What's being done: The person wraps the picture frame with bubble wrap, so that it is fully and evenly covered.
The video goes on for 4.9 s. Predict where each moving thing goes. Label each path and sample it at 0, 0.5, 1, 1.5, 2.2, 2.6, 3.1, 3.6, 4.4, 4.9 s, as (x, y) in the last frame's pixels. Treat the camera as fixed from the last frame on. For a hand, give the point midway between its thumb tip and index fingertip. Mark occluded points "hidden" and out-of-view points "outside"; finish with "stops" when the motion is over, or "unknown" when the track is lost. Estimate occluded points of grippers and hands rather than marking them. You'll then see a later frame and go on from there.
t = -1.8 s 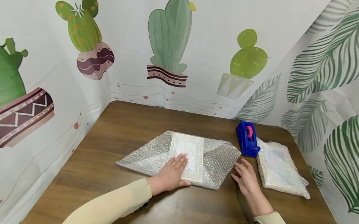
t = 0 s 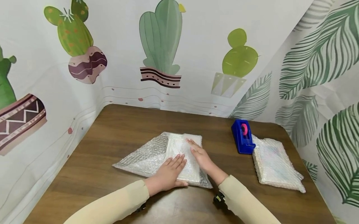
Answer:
clear bubble wrap sheet: (169, 160) (169, 160) (169, 160) (168, 160) (168, 159) (169, 159) (169, 159) (174, 160) (180, 159) (169, 159)
right hand: (189, 145) (182, 149) (183, 149) (183, 150) (181, 150) (186, 154) (201, 145) (216, 150) (217, 173) (193, 166)

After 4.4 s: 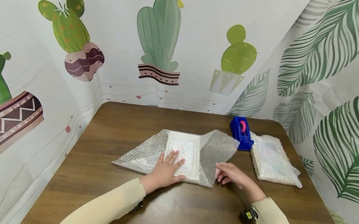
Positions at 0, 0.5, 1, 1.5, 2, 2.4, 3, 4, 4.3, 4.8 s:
clear bubble wrap sheet: (179, 157) (168, 156) (168, 155) (168, 155) (168, 155) stops
right hand: (216, 170) (192, 163) (187, 168) (190, 174) (189, 176) unknown

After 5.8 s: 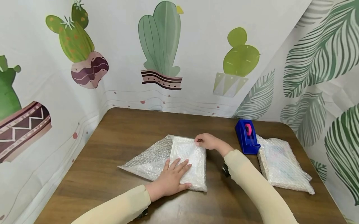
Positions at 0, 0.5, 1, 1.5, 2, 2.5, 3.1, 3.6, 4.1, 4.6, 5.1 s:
right hand: (196, 145) (194, 140) (194, 135) (196, 137) (196, 140) (191, 137) (190, 138) (189, 139) (185, 139) (186, 139) (190, 146)

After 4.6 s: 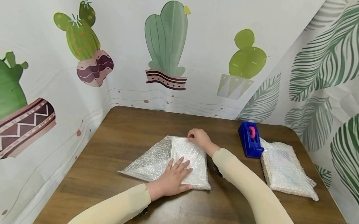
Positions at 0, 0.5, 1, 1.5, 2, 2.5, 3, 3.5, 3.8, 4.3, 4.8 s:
clear bubble wrap sheet: (173, 163) (173, 163) (173, 163) (173, 163) (173, 163) (173, 163) (172, 163) (174, 161) (182, 162) (188, 163) (189, 164)
left hand: (193, 178) (190, 180) (191, 180) (189, 176) (186, 172) (178, 180) (161, 182) (166, 176) (166, 159) (185, 172) (190, 179)
right hand: (189, 140) (193, 148) (191, 152) (189, 155) (189, 158) (188, 158) unknown

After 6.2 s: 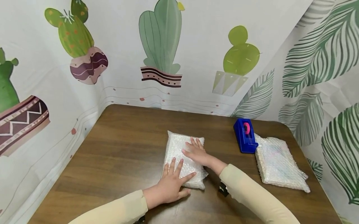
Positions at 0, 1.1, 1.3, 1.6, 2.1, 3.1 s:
left hand: (194, 184) (189, 180) (189, 180) (188, 181) (188, 180) (188, 184)
right hand: (185, 147) (184, 150) (185, 150) (185, 150) (192, 140) (248, 131)

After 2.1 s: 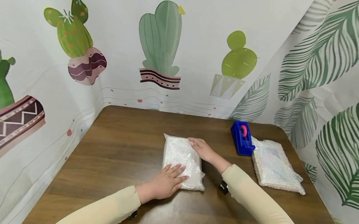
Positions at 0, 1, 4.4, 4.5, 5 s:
strip of clear tape: hidden hidden (263, 167) (260, 168) (251, 174)
right hand: (190, 142) (245, 133) (279, 188) unknown

